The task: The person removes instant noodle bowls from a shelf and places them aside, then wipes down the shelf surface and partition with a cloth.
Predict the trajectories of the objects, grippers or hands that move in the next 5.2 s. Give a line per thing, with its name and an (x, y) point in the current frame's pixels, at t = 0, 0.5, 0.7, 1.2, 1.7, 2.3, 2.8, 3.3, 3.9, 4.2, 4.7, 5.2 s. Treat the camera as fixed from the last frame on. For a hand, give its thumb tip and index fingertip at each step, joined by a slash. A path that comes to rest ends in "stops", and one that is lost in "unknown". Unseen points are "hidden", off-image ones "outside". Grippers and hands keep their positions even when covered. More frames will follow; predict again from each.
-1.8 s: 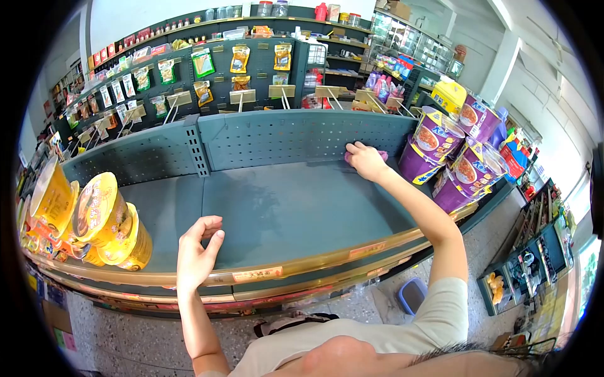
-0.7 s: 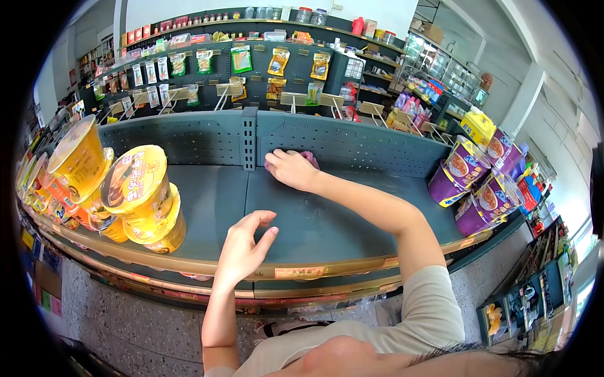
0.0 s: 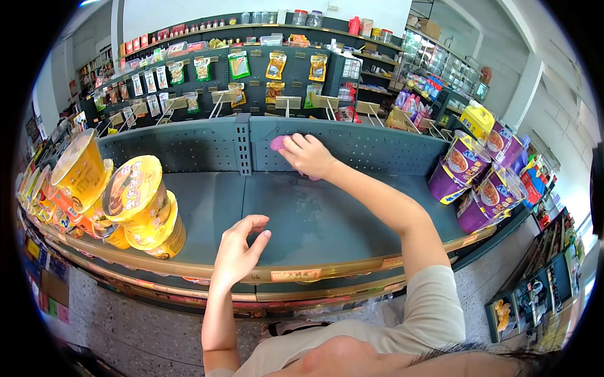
purple cleaning cloth: (289, 151) (355, 158) (341, 158) (301, 170) (280, 172) (265, 192) (297, 187) (254, 192) (281, 246) (303, 187) (316, 192) (325, 194)
left hand: (268, 232)/(264, 220) (268, 231)/(265, 219) (269, 232)/(266, 220) (271, 234)/(268, 221) (268, 233)/(266, 220) (259, 224)/(260, 215) (236, 215)/(240, 204) (222, 212)/(223, 198) (224, 212)/(227, 200) (251, 203)/(254, 188) (290, 169)/(298, 173) (330, 152)/(341, 169)
right hand: (289, 155)/(284, 149) (357, 157)/(349, 150) (348, 165)/(341, 159) (308, 174)/(301, 170) (264, 177)/(261, 175) (272, 196)/(259, 197) (270, 174)/(263, 174) (262, 196)/(251, 198) (292, 247)/(278, 253) (312, 170)/(296, 156) (345, 168)/(333, 162) (385, 212)/(384, 202)

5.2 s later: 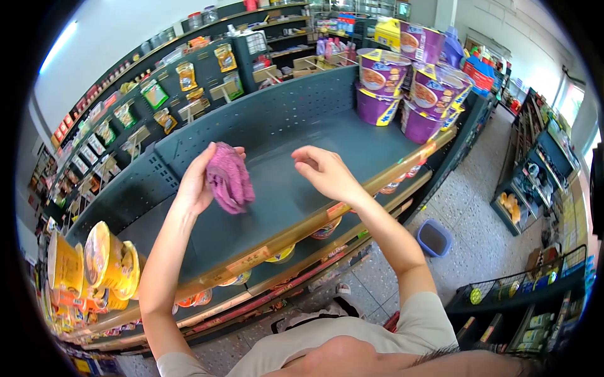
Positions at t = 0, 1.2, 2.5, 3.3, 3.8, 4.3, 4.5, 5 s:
purple cleaning cloth: (229, 178) (346, 143) (299, 146) (347, 124) (351, 130) (371, 154) (378, 163) (365, 170)
left hand: (212, 140)/(236, 148) (356, 140)/(355, 133) (298, 135)/(295, 133) (350, 112)/(347, 110) (352, 125)/(354, 121) (372, 154)/(378, 148) (378, 168)/(387, 163) (362, 180)/(373, 174)
right hand: (298, 165)/(296, 156) (398, 156)/(397, 154) stops

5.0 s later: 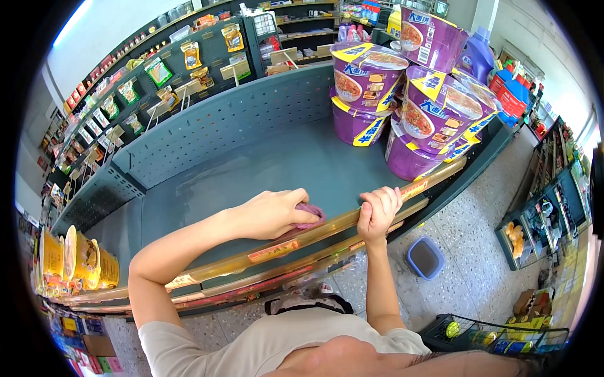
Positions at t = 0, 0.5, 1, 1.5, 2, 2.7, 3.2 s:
purple cleaning cloth: (306, 215) (293, 205) (271, 152) (267, 164) (272, 222) (240, 241) (306, 218)
left hand: (299, 228)/(316, 221) (288, 213)/(303, 206) (268, 153)/(277, 143) (267, 165)/(275, 158) (270, 230)/(285, 223) (233, 248)/(251, 248) (302, 226)/(323, 222)

